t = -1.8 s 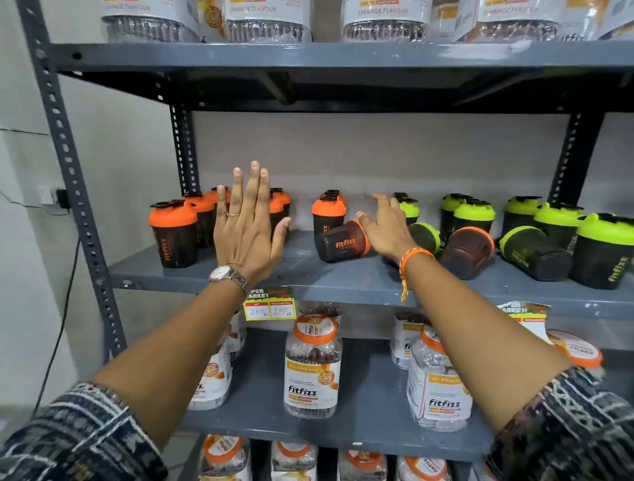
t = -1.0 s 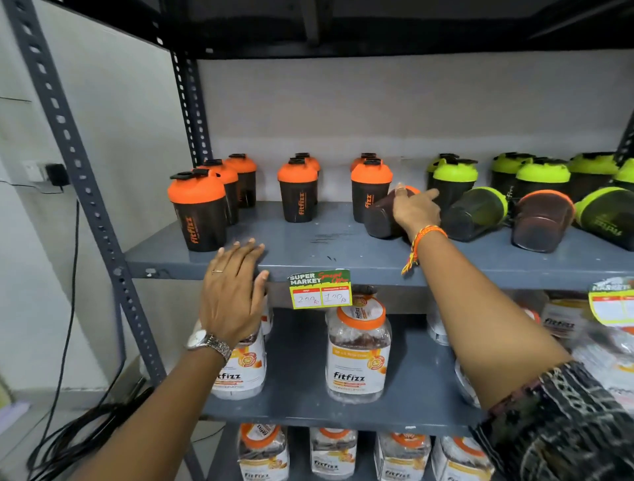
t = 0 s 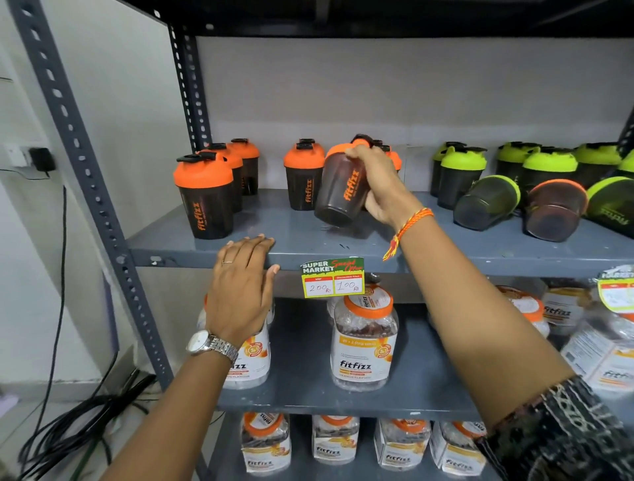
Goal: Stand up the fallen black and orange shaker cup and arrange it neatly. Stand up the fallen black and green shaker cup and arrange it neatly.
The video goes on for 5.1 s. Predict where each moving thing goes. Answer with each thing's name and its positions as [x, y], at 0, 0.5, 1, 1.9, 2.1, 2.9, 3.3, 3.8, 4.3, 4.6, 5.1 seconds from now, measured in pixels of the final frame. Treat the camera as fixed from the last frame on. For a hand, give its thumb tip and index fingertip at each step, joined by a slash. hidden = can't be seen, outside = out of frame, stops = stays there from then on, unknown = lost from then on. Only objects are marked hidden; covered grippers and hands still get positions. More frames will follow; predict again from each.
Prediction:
black shaker cup with orange lid: [345, 182] [306, 197] [301, 196] stops
black shaker cup with green lid: [486, 202] [486, 202] [486, 202] [475, 203] [480, 206] [498, 179] [487, 194] [485, 196] [491, 195] stops
black shaker cup with orange lid: [554, 209] [554, 209] [554, 209] [554, 209] [554, 209] [554, 209] [554, 209] [554, 209] [546, 205] [540, 206] [602, 165]
left hand: [272, 265]/[268, 243] [272, 265]/[269, 243] [272, 259]/[269, 243] [442, 271]/[420, 247] [444, 270]/[422, 247] [444, 272]/[423, 247] [443, 272]/[422, 246] [441, 272]/[423, 247] [442, 272]/[422, 246] [441, 275]/[423, 247] [433, 279]/[414, 246]
right hand: [342, 153]/[346, 154] [290, 186]/[304, 151] [313, 181]/[335, 144] [473, 183]/[522, 188] [486, 183]/[522, 195] [498, 195]/[491, 183] [483, 222]/[492, 187] [482, 229]/[492, 196] [582, 175]/[581, 213] [545, 189]/[550, 203] [599, 168]/[589, 180]

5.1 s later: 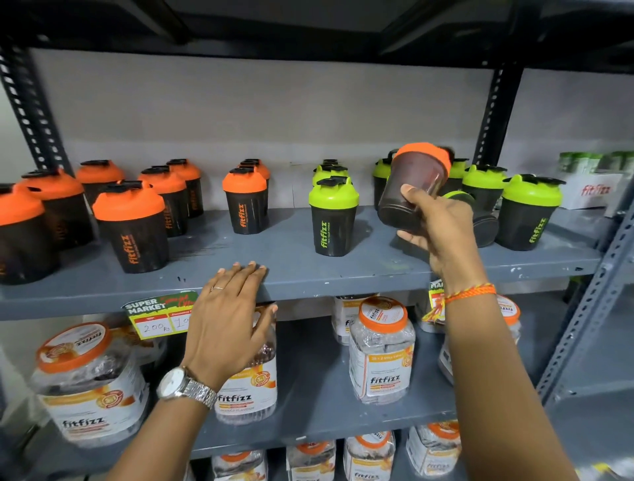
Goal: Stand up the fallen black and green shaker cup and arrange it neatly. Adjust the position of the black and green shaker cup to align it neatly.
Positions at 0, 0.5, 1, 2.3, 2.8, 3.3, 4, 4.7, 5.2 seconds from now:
black shaker cup with green lid: [334, 216] [334, 216] [334, 216] [334, 216] [334, 216] [334, 216] [345, 218] [358, 218] [354, 218]
black shaker cup with orange lid: [413, 185] [273, 204] [249, 219] [267, 221] stops
black shaker cup with green lid: [475, 220] [475, 220] [475, 220] [467, 215] [445, 214] [437, 209] [429, 214] [437, 215] [435, 214]
left hand: [269, 306]/[258, 272] [242, 320]/[240, 277] [235, 320]/[241, 273] [346, 293]/[330, 268] [349, 292]/[333, 269] [343, 269]/[331, 262] [352, 254]/[328, 224] [352, 258]/[342, 223] [347, 258]/[340, 224]
right hand: [403, 191]/[406, 200] [254, 236]/[286, 208] [237, 247]/[269, 218] [454, 223]/[487, 210] [450, 211]/[444, 221] [434, 240]/[437, 216] [439, 252]/[431, 220] [448, 253]/[442, 215] [445, 253]/[440, 219]

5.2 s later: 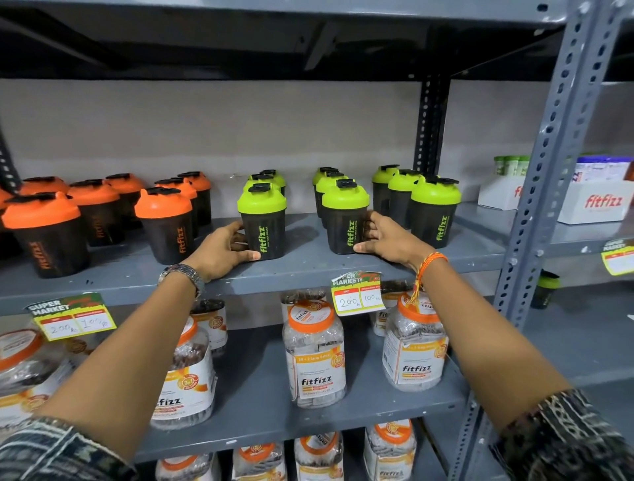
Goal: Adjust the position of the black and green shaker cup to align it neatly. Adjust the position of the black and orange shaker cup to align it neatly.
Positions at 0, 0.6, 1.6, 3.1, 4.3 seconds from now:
black shaker cup with orange lid: [166, 225] [166, 225] [166, 225] [149, 229] [157, 229]
left hand: [257, 260]/[255, 228] [266, 282]/[239, 268] [263, 288]/[245, 268] [46, 274]/[42, 234] [41, 280]/[41, 234]
right hand: [355, 252]/[355, 221] [404, 229]/[437, 220] [386, 230]/[443, 205] [170, 263]/[169, 227] [163, 266]/[180, 229]

